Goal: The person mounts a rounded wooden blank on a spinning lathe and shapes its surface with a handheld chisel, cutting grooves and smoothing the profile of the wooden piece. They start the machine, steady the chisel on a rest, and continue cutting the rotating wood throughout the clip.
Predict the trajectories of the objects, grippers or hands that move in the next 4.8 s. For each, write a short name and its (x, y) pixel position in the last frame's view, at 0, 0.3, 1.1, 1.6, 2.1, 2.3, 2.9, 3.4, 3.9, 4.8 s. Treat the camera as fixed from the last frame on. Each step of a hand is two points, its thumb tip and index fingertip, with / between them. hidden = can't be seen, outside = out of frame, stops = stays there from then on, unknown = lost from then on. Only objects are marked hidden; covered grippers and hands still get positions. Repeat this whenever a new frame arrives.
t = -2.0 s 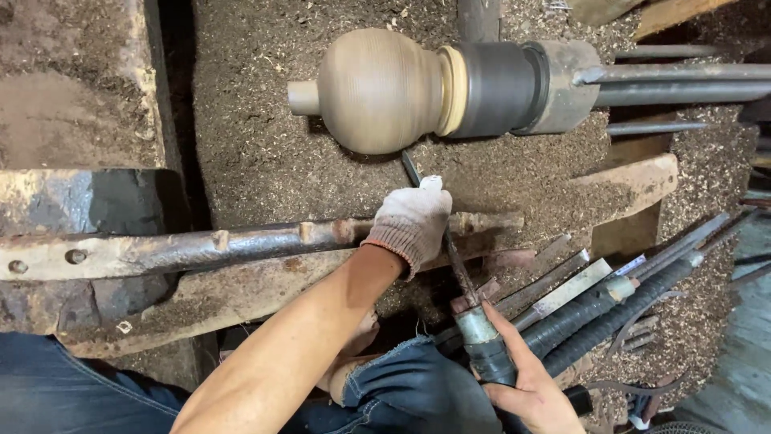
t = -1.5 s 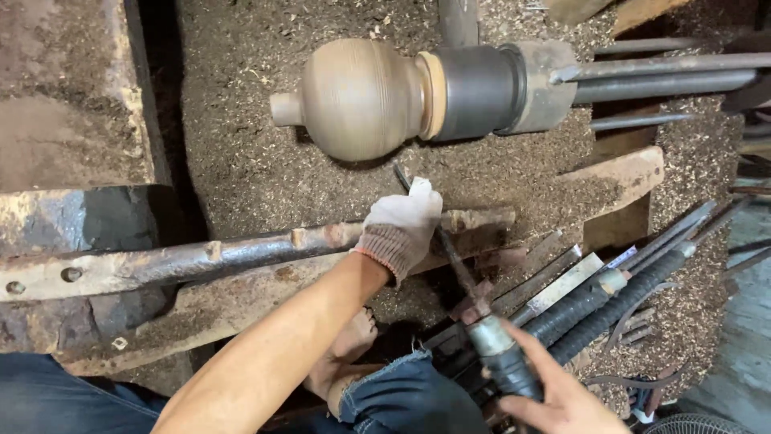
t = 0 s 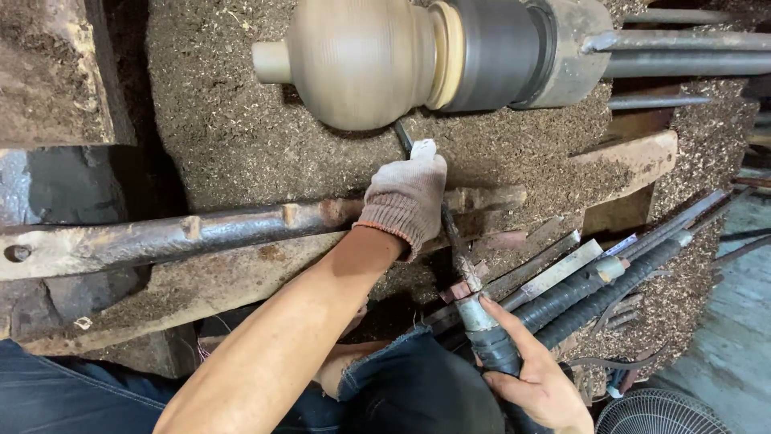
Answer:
long turning chisel with black wrapped handle: (466, 275) (465, 275) (463, 278) (458, 283) (457, 304) (459, 308) (471, 302) (481, 297) (491, 281) (468, 284)
left hand: (424, 208)/(430, 177) (425, 202)/(431, 177) (425, 209)/(434, 177) (431, 206)/(445, 176) (434, 164)/(457, 94) (428, 110)/outside (374, 156)/(363, 82) (431, 211)/(460, 182) (433, 209)/(427, 202) (434, 221)/(431, 203)
right hand: (486, 382)/(480, 298) (483, 383)/(478, 305) (471, 376)/(473, 307) (464, 381)/(466, 309) (466, 398)/(476, 325) (471, 419)/(476, 336) (497, 389)/(495, 340) (491, 403)/(495, 311) (524, 385)/(503, 286) (476, 382)/(480, 295)

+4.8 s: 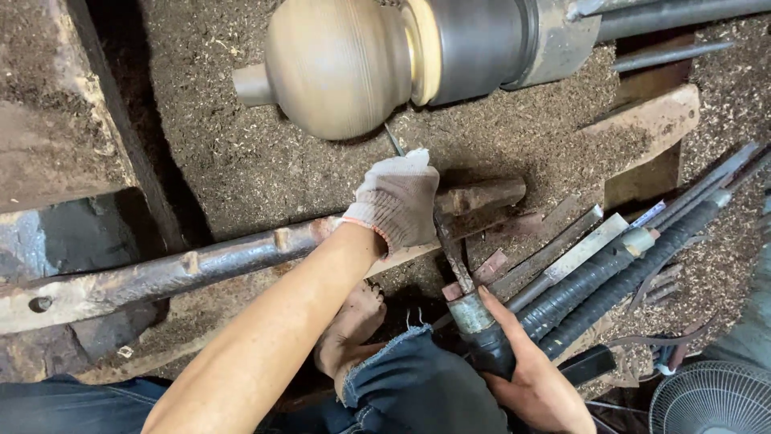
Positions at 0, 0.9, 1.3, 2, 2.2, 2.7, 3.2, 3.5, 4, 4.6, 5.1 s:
long turning chisel with black wrapped handle: (463, 277) (477, 271) (464, 276) (503, 253) (501, 254) (485, 260) (478, 260) (478, 261) (475, 266) (483, 264) (477, 263)
left hand: (421, 217)/(417, 200) (420, 212)/(411, 185) (425, 221)/(420, 198) (426, 186)/(427, 166) (426, 187)/(426, 168) (425, 180)/(427, 166) (424, 179)/(429, 167) (426, 186)/(432, 169) (429, 186)/(434, 169) (427, 184)/(430, 167) (425, 190)/(429, 170)
right hand: (480, 375)/(477, 287) (514, 378)/(495, 281) (491, 378)/(482, 291) (554, 364)/(529, 269) (546, 367)/(524, 272) (523, 377)/(508, 282) (506, 372)/(500, 279) (505, 375)/(501, 281) (493, 378)/(493, 287) (506, 376)/(497, 278) (499, 376)/(495, 282)

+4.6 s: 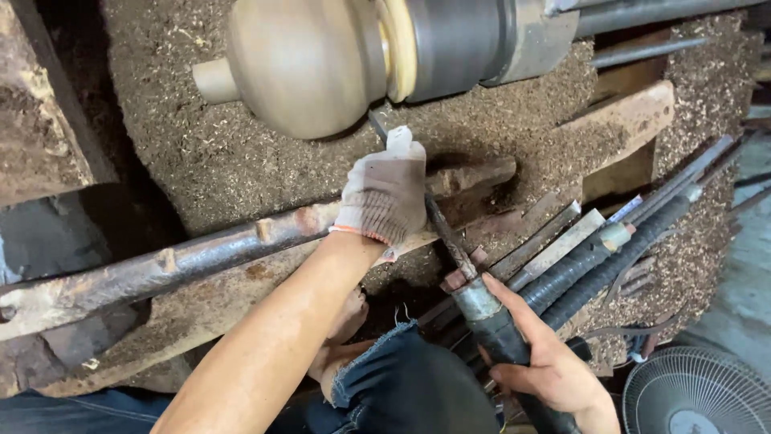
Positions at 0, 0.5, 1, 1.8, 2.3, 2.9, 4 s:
right hand: (494, 383)/(482, 281) (486, 383)/(480, 285) (476, 380)/(474, 290) (484, 381)/(478, 286) (476, 378)/(472, 288) (483, 379)/(475, 287) (473, 381)/(473, 287)

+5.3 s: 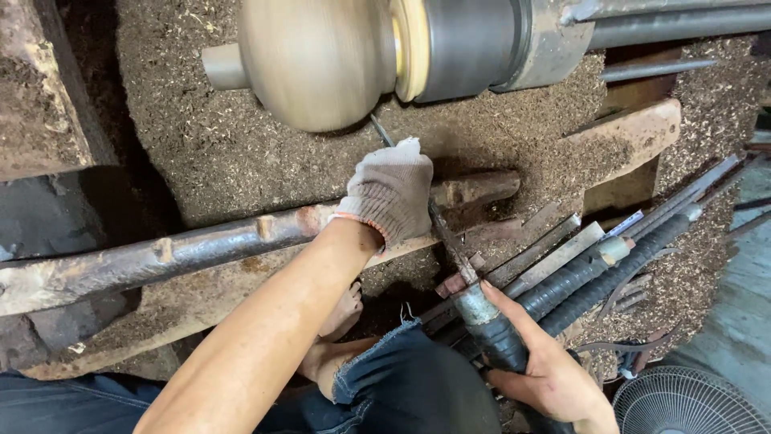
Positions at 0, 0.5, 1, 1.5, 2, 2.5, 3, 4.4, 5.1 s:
long turning chisel with black wrapped handle: (467, 272) (466, 274) (481, 266) (476, 267) (467, 271) (498, 262) (485, 263) (465, 261) (482, 259)
left hand: (414, 204)/(413, 188) (414, 208)/(412, 194) (412, 207)/(405, 189) (415, 209)/(411, 188) (407, 201)/(418, 161) (411, 186)/(417, 167) (412, 180)/(417, 166) (413, 185)/(420, 165) (410, 175)/(413, 165)
right hand: (491, 381)/(480, 284) (491, 384)/(476, 285) (536, 373)/(505, 281) (515, 379)/(489, 278) (491, 383)/(484, 291) (550, 374)/(518, 275) (529, 380)/(502, 279) (496, 377)/(488, 288) (528, 374)/(503, 276)

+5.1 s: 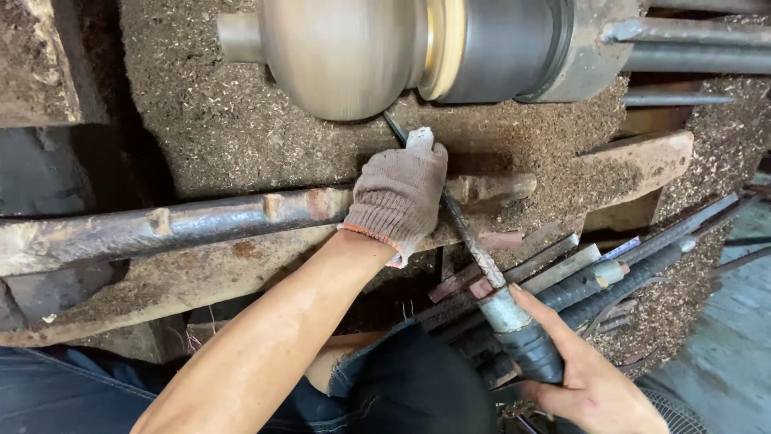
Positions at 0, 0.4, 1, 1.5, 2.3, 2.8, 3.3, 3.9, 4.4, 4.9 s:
long turning chisel with black wrapped handle: (490, 270) (499, 266) (479, 271) (468, 272) (463, 269) (467, 269) (466, 272) (463, 276) (466, 274) (470, 275)
left hand: (426, 176)/(430, 166) (418, 191)/(424, 168) (423, 175)/(428, 162) (422, 181)/(433, 162) (425, 178)/(435, 157) (424, 180)/(432, 156) (424, 185)/(433, 161) (433, 187)/(445, 152) (428, 191)/(440, 162) (430, 196)/(436, 164)
right hand: (525, 391)/(509, 289) (550, 387)/(524, 290) (508, 395)/(500, 298) (484, 393)/(487, 301) (476, 386)/(484, 300) (482, 397)/(484, 297) (477, 395)/(484, 296) (470, 395)/(479, 302) (478, 393)/(483, 300) (482, 390)/(486, 296)

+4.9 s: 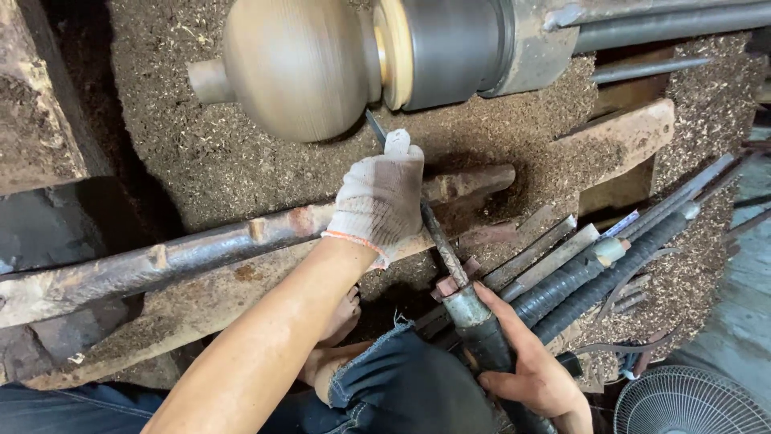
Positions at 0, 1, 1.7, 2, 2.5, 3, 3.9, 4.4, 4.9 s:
long turning chisel with black wrapped handle: (455, 270) (461, 313) (457, 293) (457, 287) (459, 285) (431, 299) (429, 269) (426, 272) (417, 283)
left hand: (406, 200)/(407, 169) (393, 103)/(357, 5) (333, 142)/(334, 18) (337, 136)/(340, 9) (324, 216)/(317, 155) (380, 222)/(392, 201) (366, 233)/(360, 206) (372, 230)/(365, 207) (372, 231)/(373, 211)
right hand: (484, 381)/(477, 288) outside/(481, 353) (487, 388)/(487, 341) (490, 391)/(489, 334) (492, 386)/(489, 322) (467, 412)/(451, 314) (485, 380)/(463, 286) (474, 379)/(455, 288) (436, 391)/(435, 308)

